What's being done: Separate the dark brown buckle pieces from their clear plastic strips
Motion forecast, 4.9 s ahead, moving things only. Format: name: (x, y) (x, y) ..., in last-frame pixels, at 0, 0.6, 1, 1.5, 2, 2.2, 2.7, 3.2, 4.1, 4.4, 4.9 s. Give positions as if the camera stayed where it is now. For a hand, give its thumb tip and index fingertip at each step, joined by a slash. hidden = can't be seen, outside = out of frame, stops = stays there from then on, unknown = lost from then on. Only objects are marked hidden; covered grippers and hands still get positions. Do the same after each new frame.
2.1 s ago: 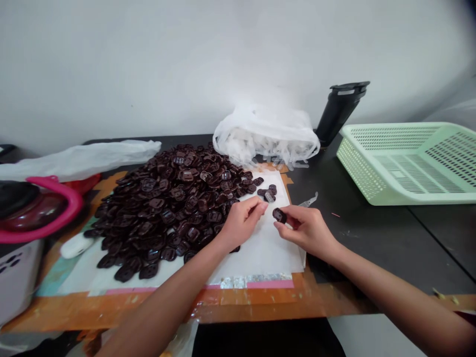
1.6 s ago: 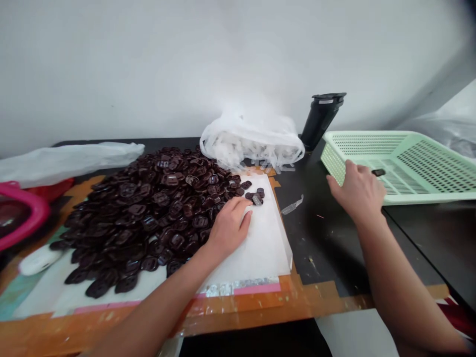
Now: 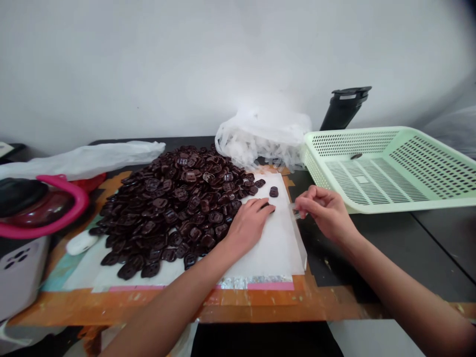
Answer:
dark brown buckle piece: (271, 207) (265, 208) (275, 209) (275, 214) (276, 215) (275, 215) (276, 218) (278, 219) stops
left hand: (265, 216)/(276, 208) (268, 209)/(268, 201) (275, 218)/(271, 214) (277, 223)/(275, 211) (278, 223)/(279, 213) (278, 223)/(278, 213) (276, 224)/(282, 214) (281, 226)/(284, 214) (284, 227)/(283, 215) (284, 228)/(281, 215) (282, 225)/(281, 210)
right hand: (299, 203)/(308, 207) (287, 206)/(285, 209) (283, 212)/(286, 223) (283, 214)/(290, 226) (285, 213)/(290, 225) (285, 214)/(291, 225) (285, 215)/(292, 225) (287, 220)/(297, 229) (284, 215)/(289, 226) (284, 216)/(287, 226) (286, 215)/(290, 222)

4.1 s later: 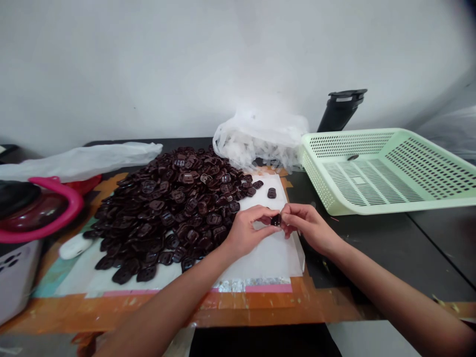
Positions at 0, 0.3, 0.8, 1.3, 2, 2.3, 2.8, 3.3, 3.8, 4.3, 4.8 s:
dark brown buckle piece: (275, 220) (275, 220) (276, 217) (275, 220) (275, 219) (271, 208) (269, 208) (273, 211) stops
left hand: (282, 229)/(281, 217) (282, 229)/(279, 217) (280, 226)/(279, 212) (280, 228)/(280, 214) (281, 226)/(279, 214) (273, 213)/(276, 211) (270, 211)/(271, 206) (273, 214)/(273, 206) (273, 215)/(275, 208) stops
right hand: (282, 217)/(287, 227) (282, 217)/(285, 227) (284, 216)/(288, 223) (282, 218)/(284, 224) (289, 219)/(294, 225) (292, 211)/(294, 209) (291, 207)/(283, 200) (281, 219)/(283, 224) (281, 219)/(284, 227) (278, 221)/(284, 228) (281, 219)/(285, 222)

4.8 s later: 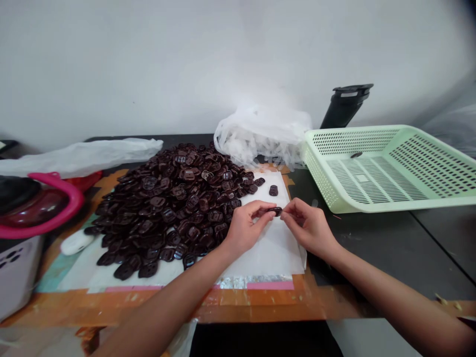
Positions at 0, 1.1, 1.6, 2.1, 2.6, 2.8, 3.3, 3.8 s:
right hand: (283, 216)/(287, 220) (282, 214)/(282, 216) (283, 215)/(284, 216) (283, 215)/(283, 215) (282, 214)/(286, 211) (286, 212)/(285, 210) (281, 216)/(278, 203) (280, 218)/(278, 205)

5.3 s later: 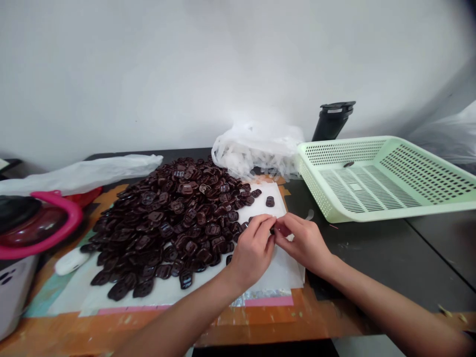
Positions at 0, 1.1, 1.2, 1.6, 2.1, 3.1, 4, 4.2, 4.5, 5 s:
dark brown buckle piece: (274, 229) (275, 226) (275, 228) (273, 225) (269, 221) (274, 218) (275, 221) (275, 222) (275, 220) (274, 224)
left hand: (271, 234)/(279, 219) (280, 236)/(280, 218) (281, 239)/(282, 220) (277, 233)/(278, 215) (274, 228)/(273, 213) (272, 225)/(275, 216) (276, 229)/(274, 227) (276, 229)/(275, 226) (275, 228)/(274, 225) (272, 224)/(272, 228)
right hand: (280, 230)/(280, 233) (285, 222)/(284, 224) (288, 217)/(288, 220) (281, 220)/(280, 221) (281, 221)/(278, 222) (279, 221)/(279, 226) (279, 222)/(278, 226) (279, 221)/(277, 225) (280, 223)/(278, 225) (277, 230)/(275, 220)

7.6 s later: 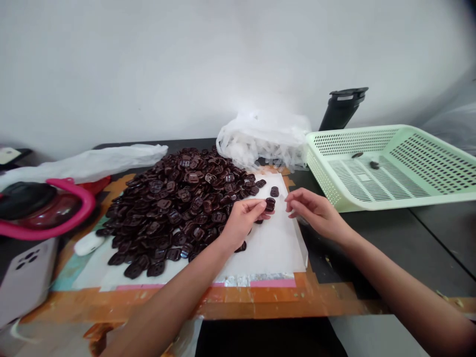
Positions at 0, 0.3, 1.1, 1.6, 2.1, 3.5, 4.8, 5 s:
dark brown buckle piece: (269, 204) (269, 204) (268, 207) (268, 207) (270, 209) (275, 215) (274, 219) (274, 219)
left hand: (270, 203)/(274, 207) (269, 202)/(263, 210) (269, 202)/(268, 198) (268, 201)/(268, 199) (269, 201)/(270, 201) (277, 208)/(274, 206) (278, 210)/(273, 211) (278, 210)/(273, 211)
right hand: (294, 205)/(287, 204) (295, 203)/(286, 191) (291, 212)/(279, 197) (289, 210)/(279, 196) (287, 215)/(277, 206) (284, 217)/(282, 217) (283, 221)/(281, 225) (283, 225)/(279, 226)

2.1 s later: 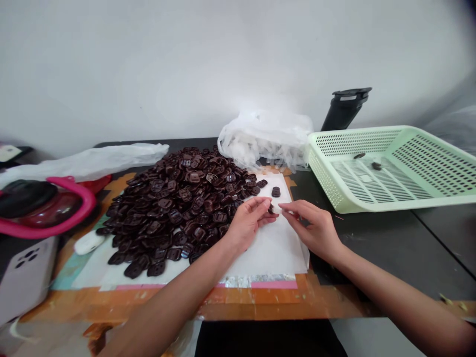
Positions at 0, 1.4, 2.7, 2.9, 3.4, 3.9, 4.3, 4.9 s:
dark brown buckle piece: (272, 209) (277, 215) (276, 219) (276, 220) (277, 206) (276, 207) (277, 205) (277, 212)
left hand: (271, 201)/(272, 201) (278, 209)/(275, 207) (280, 211)/(275, 212) (280, 211)/(275, 212) (282, 214)/(277, 200) (283, 217)/(275, 201) (278, 215)/(278, 212) (273, 215)/(278, 218)
right hand: (289, 215)/(279, 207) (286, 217)/(283, 217) (285, 222)/(282, 226) (284, 226)/(281, 226) (287, 212)/(285, 212) (287, 213)/(282, 200) (287, 213)/(279, 202) (281, 221)/(276, 205)

